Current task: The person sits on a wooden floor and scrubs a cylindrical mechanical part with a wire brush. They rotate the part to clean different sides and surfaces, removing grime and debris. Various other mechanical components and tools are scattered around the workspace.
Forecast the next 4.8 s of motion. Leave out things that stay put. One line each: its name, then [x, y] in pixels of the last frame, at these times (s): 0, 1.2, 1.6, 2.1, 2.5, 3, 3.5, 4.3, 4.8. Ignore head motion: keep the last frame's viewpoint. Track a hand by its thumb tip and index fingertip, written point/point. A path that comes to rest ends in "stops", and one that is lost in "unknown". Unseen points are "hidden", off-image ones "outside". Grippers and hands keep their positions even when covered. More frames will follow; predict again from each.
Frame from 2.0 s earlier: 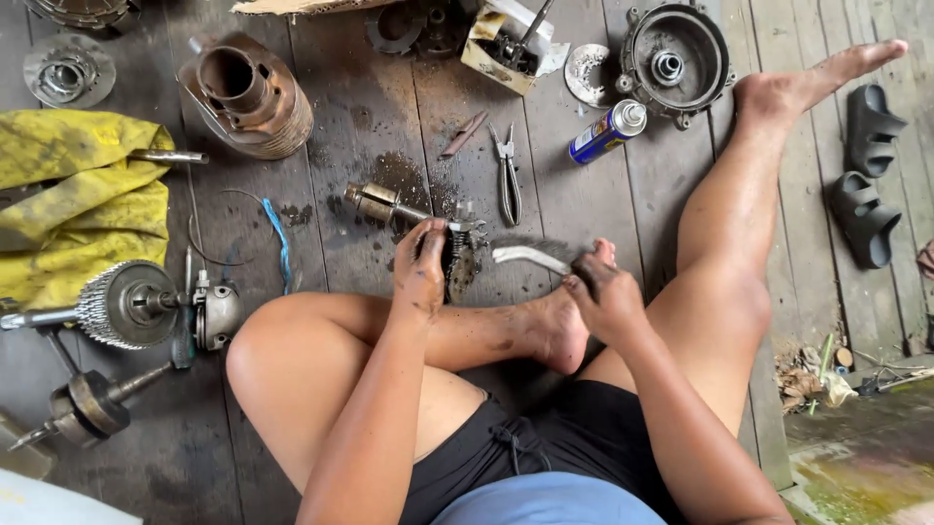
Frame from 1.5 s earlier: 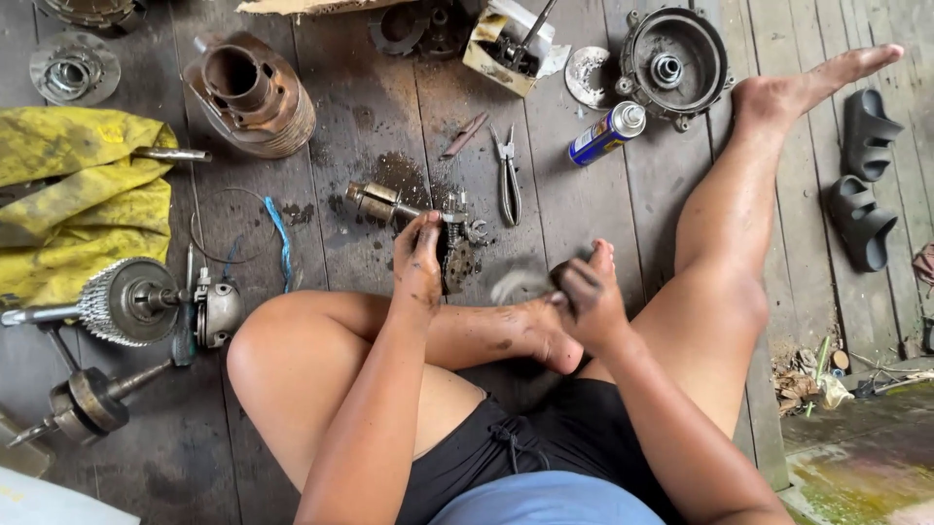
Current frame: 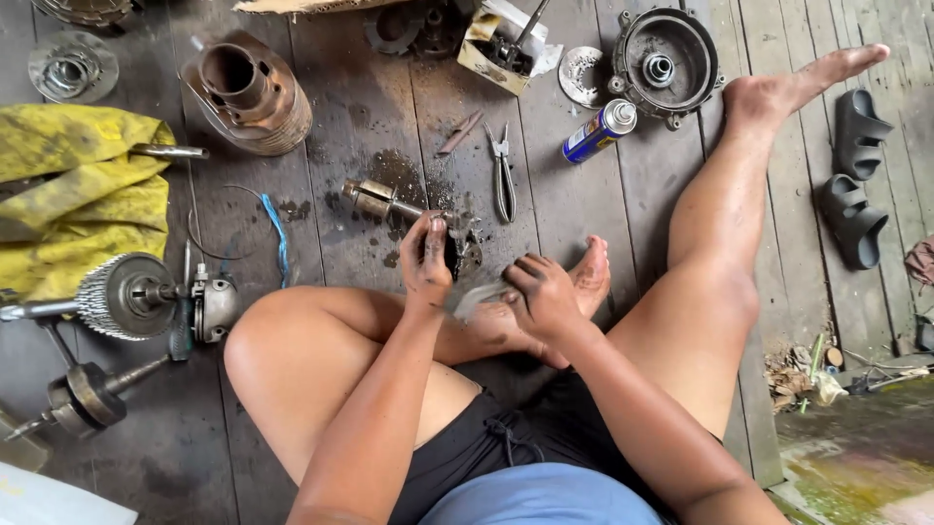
wire brush with curved white handle: [489, 293] [492, 261] [471, 282] [515, 239] [517, 245] [473, 289] [515, 246] [510, 246] [481, 271]
greasy cylindrical metal part with forks: [454, 252] [440, 250] [435, 243] [446, 258] [447, 259] [451, 242] [437, 248] [439, 236] [449, 232]
left hand: [434, 226]/[439, 213] [427, 240]/[421, 221] [425, 240]/[426, 217] [422, 248]/[423, 220] [426, 232]/[431, 215] [428, 216]/[434, 211] [429, 243]/[420, 213] [417, 227]/[411, 204] [429, 214]/[433, 203]
right hand: [512, 286]/[511, 277] [514, 264]/[524, 257] [504, 272]/[512, 257] [529, 250]/[537, 239] [534, 254]/[540, 246] [494, 282]/[506, 266] [529, 252]/[537, 247] [526, 258]/[537, 252] [498, 264]/[514, 255]

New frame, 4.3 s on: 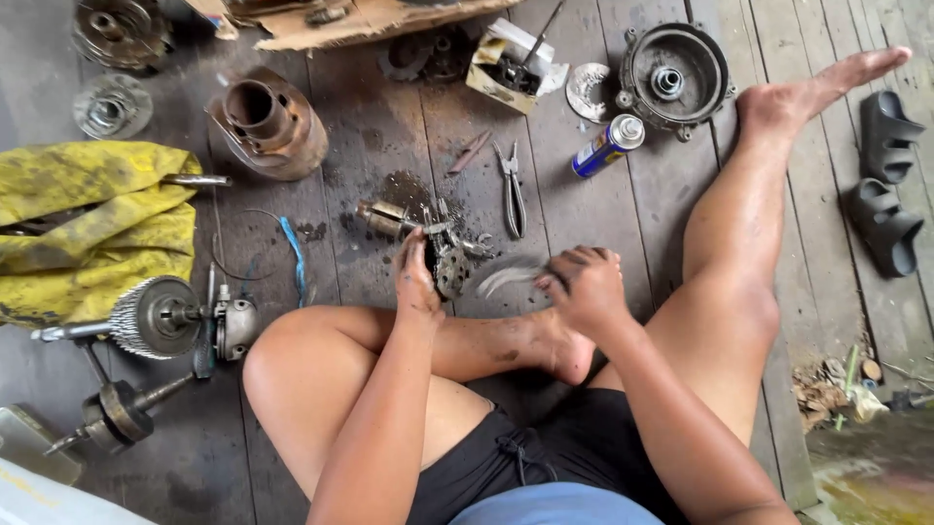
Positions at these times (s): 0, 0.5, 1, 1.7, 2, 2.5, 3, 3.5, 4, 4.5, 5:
wire brush with curved white handle: [518, 274] [490, 300] [519, 270] [536, 266] [492, 326] [493, 305] [547, 284] [509, 306] [519, 281] [531, 263] [508, 269]
greasy cylindrical metal part with forks: [450, 265] [459, 262] [465, 265] [466, 274] [469, 269] [471, 267] [477, 289] [483, 266] [484, 280] [473, 272] [469, 268]
left hand: [428, 257]/[423, 235] [440, 244]/[443, 234] [452, 241]/[455, 234] [449, 254]/[458, 240] [447, 232]/[457, 227] [470, 249]/[467, 237] [452, 266]/[463, 259] [469, 246]/[468, 238] [469, 254]/[475, 245] [450, 250]/[464, 246] [438, 247]/[445, 242]
right hand: [534, 285]/[545, 280] [506, 292]/[522, 283] [534, 277]/[546, 269] [548, 272]/[561, 269] [505, 323]/[523, 309] [520, 297]/[539, 287] [550, 282]/[564, 289] [528, 298]/[543, 294] [532, 289]/[531, 284] [543, 278]/[551, 270] [522, 283]/[525, 310]

